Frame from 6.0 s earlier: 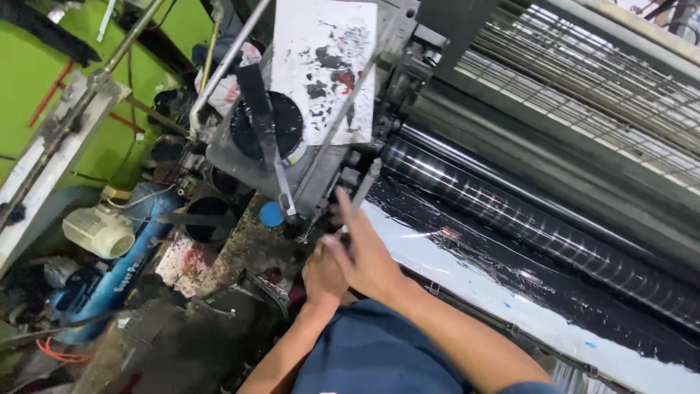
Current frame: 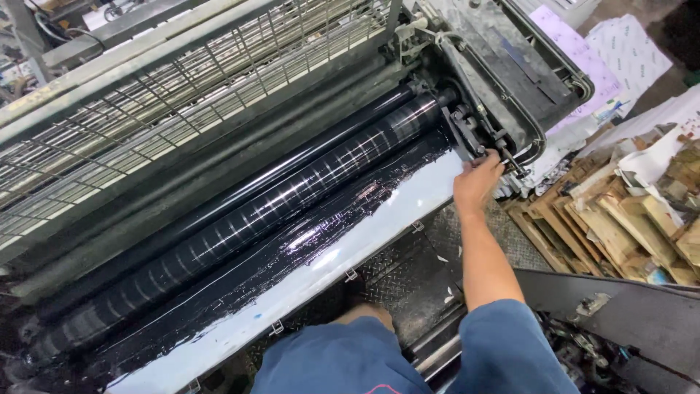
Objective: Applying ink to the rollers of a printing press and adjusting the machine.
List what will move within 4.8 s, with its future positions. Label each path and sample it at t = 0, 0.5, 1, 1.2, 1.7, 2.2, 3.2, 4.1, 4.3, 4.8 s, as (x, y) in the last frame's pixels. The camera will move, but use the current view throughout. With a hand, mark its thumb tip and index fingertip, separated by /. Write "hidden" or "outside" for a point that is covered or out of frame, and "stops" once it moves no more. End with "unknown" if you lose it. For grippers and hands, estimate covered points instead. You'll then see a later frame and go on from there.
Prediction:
triangular ink fountain side plate: (460, 136) (447, 142) (437, 150) (441, 166) (366, 276) (266, 330) outside outside outside outside
triangular ink fountain side plate: hidden hidden (43, 357) (142, 287) (327, 274) (230, 360) outside outside outside outside
right hand: (467, 165)/(490, 152) (449, 172)/(468, 150) (446, 176)/(467, 158) (437, 207)/(452, 184) (359, 326)/(377, 286) (279, 381)/(287, 329) outside outside outside outside

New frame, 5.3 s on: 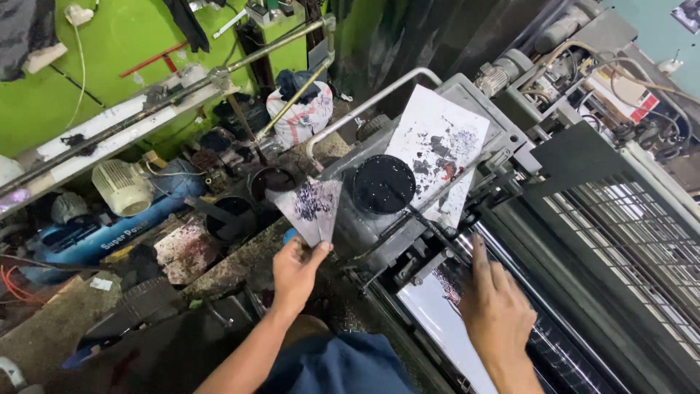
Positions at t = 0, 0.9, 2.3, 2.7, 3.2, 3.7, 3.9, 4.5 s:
long ink knife: (430, 227) (378, 244) (447, 223) (458, 221) (436, 209) (379, 187) (386, 182) (386, 182)
triangular ink fountain side plate: (322, 208) (328, 205) (307, 214) (309, 221) (309, 227) (305, 227) (305, 226) (379, 245)
triangular ink fountain side plate: (295, 212) (308, 208) (281, 218) (282, 225) (283, 231) (276, 232) (275, 229) (353, 231)
left hand: (325, 249)/(323, 241) (339, 246)/(336, 244) (312, 253)/(311, 244) (314, 258)/(319, 247) (316, 270)/(319, 255) (313, 266)/(314, 252) (309, 265)/(313, 254) (365, 288)/(375, 279)
right hand: (475, 272)/(478, 235) (417, 298)/(421, 269) (489, 269)/(487, 240) (485, 274)/(486, 249) (437, 270)/(467, 228) (363, 240)/(400, 207) (359, 245)/(402, 216) (442, 334)/(494, 322)

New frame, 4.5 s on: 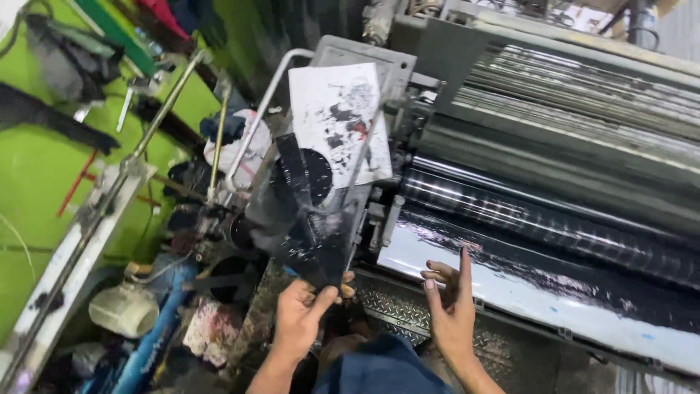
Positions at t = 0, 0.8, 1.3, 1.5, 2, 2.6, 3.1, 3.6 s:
triangular ink fountain side plate: (326, 247) (498, 312) outside (674, 393) (691, 372) outside outside outside
triangular ink fountain side plate: (295, 252) (482, 294) (648, 379) (670, 376) (689, 354) outside outside outside
left hand: (334, 292)/(341, 278) (479, 356)/(483, 341) outside outside outside outside outside outside
right hand: (428, 285)/(464, 247) outside outside outside outside outside outside outside

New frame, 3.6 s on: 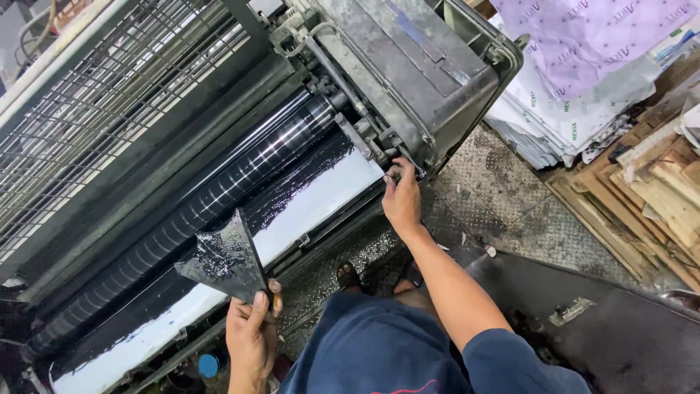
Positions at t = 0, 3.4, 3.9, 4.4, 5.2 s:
triangular ink fountain side plate: (237, 256) hidden hidden (254, 227) (233, 248)
triangular ink fountain side plate: (209, 267) hidden hidden (237, 220) (203, 261)
right hand: (391, 183)/(397, 161) (378, 164)/(396, 145) (372, 172)/(394, 147) (373, 181)/(376, 176) (398, 186)/(416, 166)

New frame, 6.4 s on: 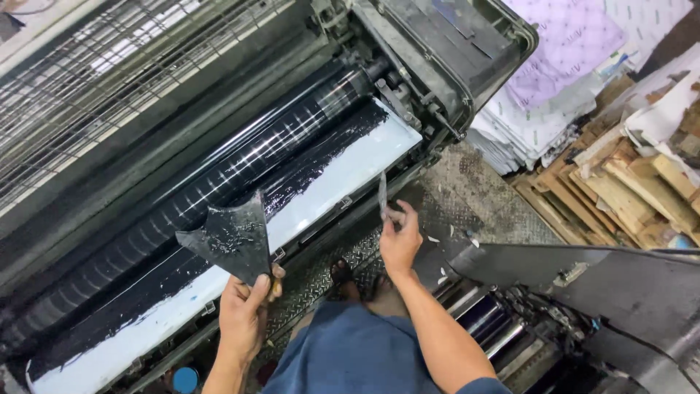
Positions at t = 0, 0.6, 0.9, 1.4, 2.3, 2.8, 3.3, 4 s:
triangular ink fountain side plate: (247, 236) (232, 291) (218, 321) (160, 374) outside outside stops
triangular ink fountain side plate: (215, 245) (202, 310) (188, 343) outside outside outside stops
crumpled strip of plastic tape: (383, 197) (346, 272) (333, 342) outside outside outside outside outside
left hand: (265, 276)/(267, 267) (260, 334)/(259, 320) (248, 358)/(247, 344) outside/(195, 392) outside outside outside outside
right hand: (386, 217)/(400, 201) (358, 320)/(349, 308) (352, 356)/(326, 323) outside (287, 266)/(308, 242) (277, 256)/(305, 242) (283, 256)/(299, 242) (277, 251)/(307, 239)

